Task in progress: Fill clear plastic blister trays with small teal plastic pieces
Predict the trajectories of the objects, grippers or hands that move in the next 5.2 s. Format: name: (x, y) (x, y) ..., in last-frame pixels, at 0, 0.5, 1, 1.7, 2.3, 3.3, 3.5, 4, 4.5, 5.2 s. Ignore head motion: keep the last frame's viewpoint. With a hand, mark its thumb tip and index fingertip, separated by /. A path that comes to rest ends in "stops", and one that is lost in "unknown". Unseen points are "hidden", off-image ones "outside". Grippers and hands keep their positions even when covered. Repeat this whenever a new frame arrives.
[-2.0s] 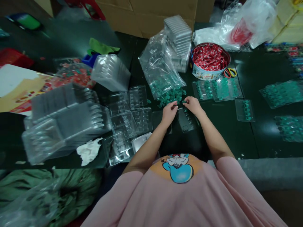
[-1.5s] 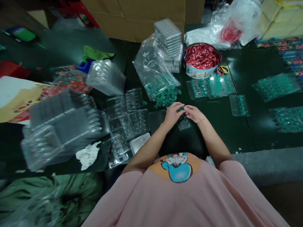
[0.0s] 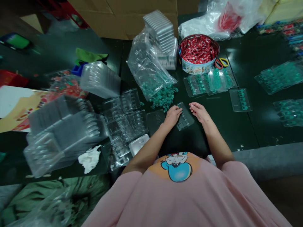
small teal plastic piece: hidden (172, 96) (175, 101) (179, 109) (184, 113) (183, 114) (183, 114) (182, 115) (182, 112) hidden
left hand: (182, 112)/(184, 111) (181, 113)/(182, 109) (172, 102)/(172, 99) (179, 112)/(178, 108) (183, 116)/(183, 111) (182, 117)/(184, 114) (183, 117)/(184, 114) (183, 117)/(184, 116) (167, 109)/(170, 107) (179, 109)/(179, 106)
right hand: (190, 105)/(189, 105) (171, 97)/(172, 96) (176, 100)/(176, 98) (180, 111)/(182, 110) (185, 113)/(186, 112) (187, 115)/(183, 114) (187, 115)/(184, 114) (186, 116)/(183, 115) (187, 111)/(184, 110) (181, 110)/(179, 108)

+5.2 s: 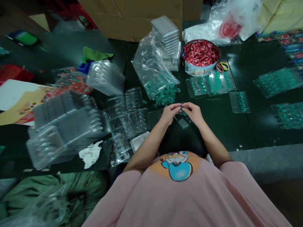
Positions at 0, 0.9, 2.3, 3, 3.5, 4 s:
small teal plastic piece: (182, 107) (178, 108) (183, 113) (185, 111) (187, 109) (187, 116)
left hand: (181, 108)/(181, 105) (179, 108)/(176, 108) (184, 117)/(182, 112) (183, 110)/(182, 108) (187, 112)/(188, 107) (189, 116)/(191, 113)
right hand: (183, 109)/(181, 106) (186, 105)/(186, 105) (183, 114)/(186, 113) (186, 111)/(190, 110) (187, 109)/(191, 109) (197, 105)/(202, 106)

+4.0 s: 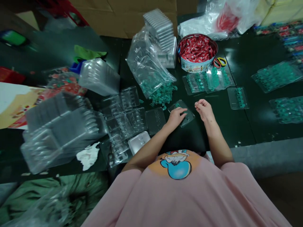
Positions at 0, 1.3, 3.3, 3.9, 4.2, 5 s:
left hand: (187, 115)/(189, 111) (185, 117)/(186, 114) (18, 63)/(44, 67) (165, 111)/(164, 108) (164, 111)/(163, 111) (168, 113)/(167, 106)
right hand: (195, 103)/(199, 104) (191, 107)/(195, 107) (165, 109)/(163, 109) (163, 107)/(164, 106) (164, 111)/(164, 110) (168, 111)/(168, 107)

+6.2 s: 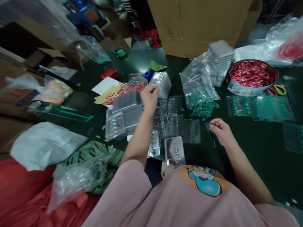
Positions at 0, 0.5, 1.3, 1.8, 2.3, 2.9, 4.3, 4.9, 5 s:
clear plastic blister tray: (216, 133) (216, 133) (216, 133) (216, 133) (216, 133) (216, 133) (222, 127) (267, 142) (283, 140)
small teal plastic piece: (210, 124) (205, 123) (214, 125) (220, 141) (225, 148) (228, 141) (225, 137) hidden hidden
left hand: (159, 87)/(159, 87) (133, 76)/(130, 78) (214, 127)/(212, 126) (219, 143)/(217, 139) (224, 150)/(223, 145) (225, 142)/(225, 140) (224, 139)/(224, 139) (234, 154)/(237, 151) (232, 153)/(235, 151)
right hand: (210, 125)/(212, 123) (205, 122)/(207, 121) (216, 127)/(215, 122) (225, 143)/(224, 141) (229, 149)/(225, 146) (231, 142)/(234, 143) (228, 136)/(226, 135) (285, 145)/(279, 138) outside/(299, 137)

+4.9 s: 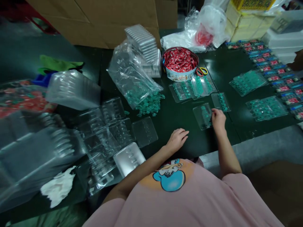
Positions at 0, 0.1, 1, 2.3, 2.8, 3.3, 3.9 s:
clear plastic blister tray: (204, 116) (211, 110) (216, 106) stops
clear plastic blister tray: (144, 132) (144, 132) (143, 133) (157, 133) stops
small teal plastic piece: hidden hidden hidden (153, 124) (157, 121) (159, 120) hidden
left hand: (187, 136)/(189, 133) (186, 136)/(188, 134) (155, 134)/(156, 132) (153, 121)/(151, 122) (158, 123)/(158, 119) stops
right hand: (214, 113)/(211, 110) (222, 108)/(219, 104) (220, 99)/(220, 93) (153, 123)/(149, 123) (165, 116)/(164, 115) (165, 114)/(163, 113) (159, 110)/(157, 109)

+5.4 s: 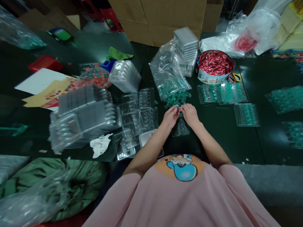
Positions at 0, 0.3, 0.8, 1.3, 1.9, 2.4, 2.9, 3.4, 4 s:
small teal plastic piece: (179, 108) (179, 108) (181, 117) (181, 118) hidden hidden hidden hidden hidden
small teal plastic piece: hidden hidden (193, 114) (193, 114) (193, 114) (190, 112) (184, 113) (183, 112) (185, 114)
left hand: (178, 107)/(178, 106) (178, 107)/(177, 105) (179, 119)/(182, 117) (180, 119)/(183, 116) (183, 120)/(185, 119) (185, 119)/(185, 112) (184, 115)/(182, 111) (182, 112)/(181, 109) (184, 115)/(183, 112)
right hand: (181, 109)/(181, 111) (186, 108)/(183, 110) (197, 113)/(196, 114) (197, 113)/(195, 114) (197, 113)/(195, 114) (194, 112)/(195, 112) (187, 115)/(188, 115) (190, 109)/(189, 109) (186, 116)/(186, 115)

